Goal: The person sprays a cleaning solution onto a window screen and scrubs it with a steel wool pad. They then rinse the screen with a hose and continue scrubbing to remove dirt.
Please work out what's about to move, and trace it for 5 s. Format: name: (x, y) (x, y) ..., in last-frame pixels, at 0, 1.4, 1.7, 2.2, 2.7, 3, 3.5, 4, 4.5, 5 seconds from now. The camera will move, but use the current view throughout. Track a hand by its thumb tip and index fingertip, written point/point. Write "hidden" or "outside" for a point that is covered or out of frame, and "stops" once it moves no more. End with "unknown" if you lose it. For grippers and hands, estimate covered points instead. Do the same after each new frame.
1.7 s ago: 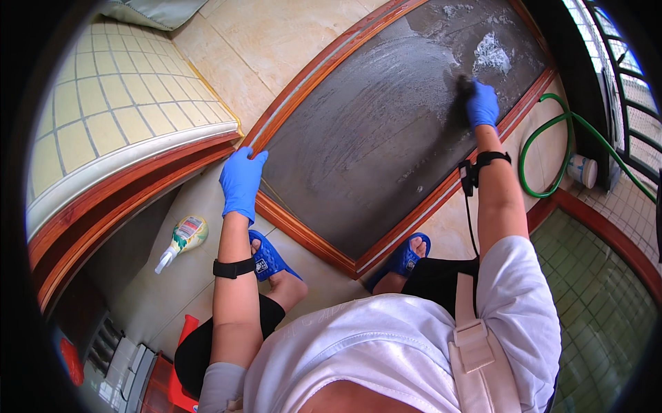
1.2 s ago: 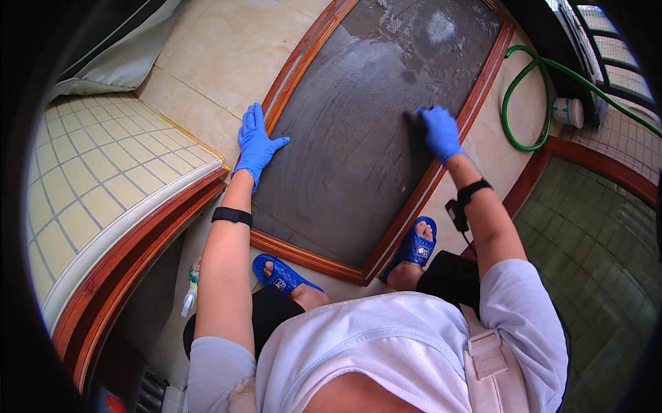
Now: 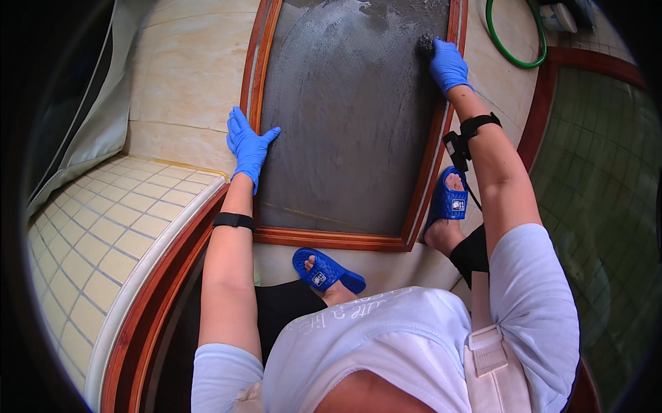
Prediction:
steel wool pad: (425, 47) (351, 208) (367, 86) (321, 66) (315, 41) (277, 217) (267, 180) (295, 132) (275, 122) (385, 57)
right hand: (430, 60)/(427, 52) (371, 195)/(358, 191) (385, 98)/(379, 90) (324, 77)/(326, 69) (312, 51)/(314, 47) (284, 205)/(283, 202) (278, 177)/(279, 171) (316, 132)/(304, 128) (293, 122)/(286, 118) (396, 64)/(386, 58)

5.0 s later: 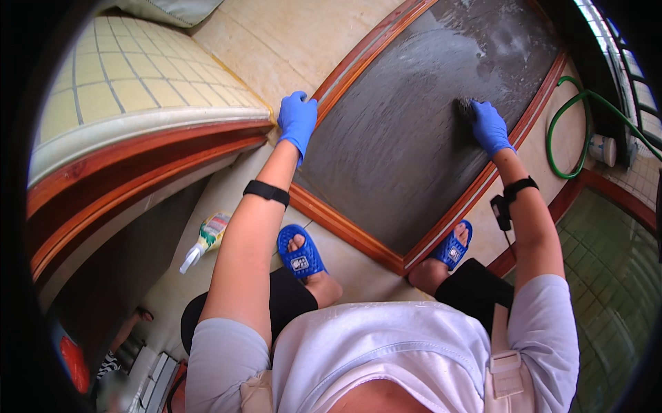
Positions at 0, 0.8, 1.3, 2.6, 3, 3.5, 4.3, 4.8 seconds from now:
steel wool pad: (467, 108) (423, 55) (417, 23) (474, 46) (469, 138) (446, 138) (392, 131) (494, 61)
left hand: (318, 101)/(306, 95) (354, 88)/(341, 50) unknown
right hand: (471, 119)/(466, 109) (438, 62)/(433, 53) (432, 31)/(428, 26) (488, 56)/(481, 52) (489, 132)/(482, 127) (464, 131)/(457, 126) (410, 139)/(396, 124) (497, 64)/(500, 62)

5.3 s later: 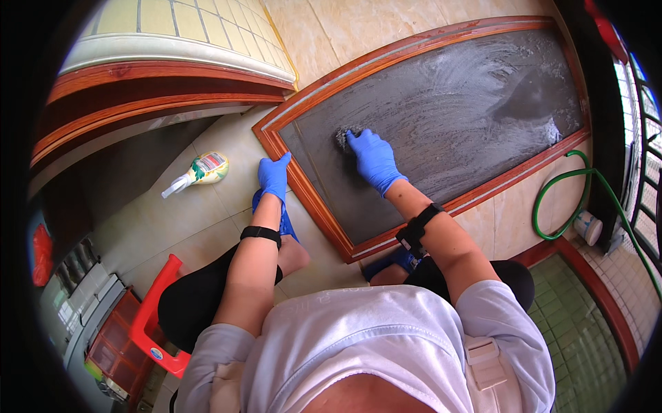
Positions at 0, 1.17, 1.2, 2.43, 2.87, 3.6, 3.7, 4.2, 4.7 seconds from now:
steel wool pad: (346, 138) (337, 106) (321, 124) (334, 178) (328, 112) (362, 193) (396, 148) (300, 124) (406, 70)
left hand: (291, 153)/(275, 166) (301, 150)/(283, 151) (302, 149)/(283, 150) (299, 144)/(284, 152) (298, 146)/(284, 154) (295, 146)/(286, 152) (295, 147)/(286, 153) stops
right hand: (363, 147)/(350, 132) (348, 113)/(343, 108) (333, 129)/(327, 124) (350, 175)/(346, 174) (342, 119)/(338, 117) (378, 200)/(370, 197) (410, 151)/(401, 144) (306, 129)/(305, 126) (409, 69)/(410, 72)

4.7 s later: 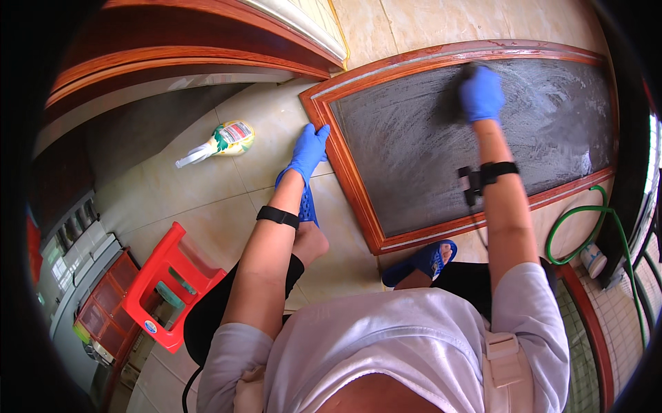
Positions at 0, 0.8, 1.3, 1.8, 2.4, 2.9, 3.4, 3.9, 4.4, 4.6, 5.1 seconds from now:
steel wool pad: (469, 74) (353, 107) (504, 68) (517, 45) (446, 107) (404, 168) (467, 166) (497, 147) (539, 188) (484, 203) (524, 199)
left hand: (329, 125)/(321, 134) (327, 124)/(320, 127) (318, 127)/(311, 133) (327, 124)/(320, 133) (320, 121)/(308, 129) (349, 136)/(331, 131) (396, 115)/(405, 62) unknown
right hand: (473, 74)/(471, 77) (358, 116)/(356, 113) (507, 71)/(509, 69) (518, 52)/(518, 43) (459, 116)/(454, 110) (410, 183)/(407, 179) (465, 179)/(466, 171) (500, 157)/(501, 151) (541, 194)/(541, 192) (483, 208)/(482, 205) (525, 204)/(528, 205)

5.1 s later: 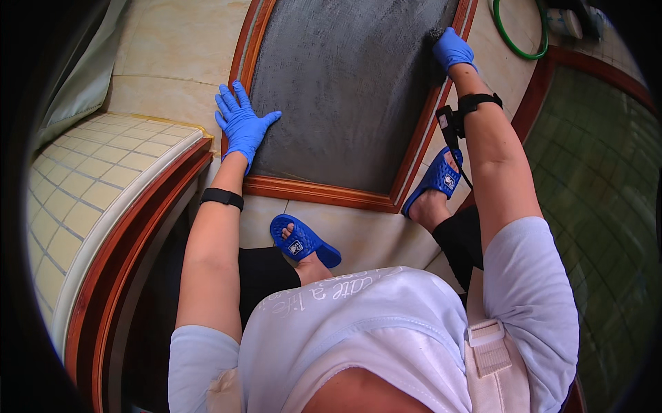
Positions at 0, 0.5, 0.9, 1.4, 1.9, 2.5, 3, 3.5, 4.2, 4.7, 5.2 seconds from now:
steel wool pad: (435, 37) (362, 102) outside outside outside outside outside outside outside outside outside
right hand: (440, 39)/(445, 37) (374, 107)/(372, 103) outside outside outside outside outside outside outside outside outside

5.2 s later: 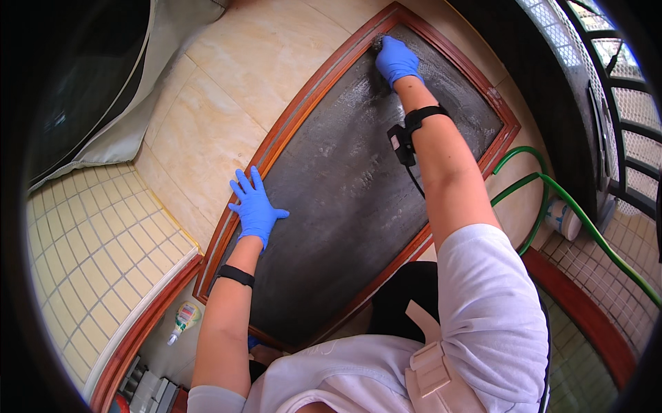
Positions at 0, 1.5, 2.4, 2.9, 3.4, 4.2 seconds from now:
steel wool pad: (379, 44) (380, 125) (522, 104) (435, 151) (422, 175) (505, 116)
right hand: (385, 49)/(385, 45) (386, 129)/(390, 118) (517, 108)/(525, 108) (448, 157)/(445, 145) (431, 179)/(432, 171) (503, 110)/(504, 114)

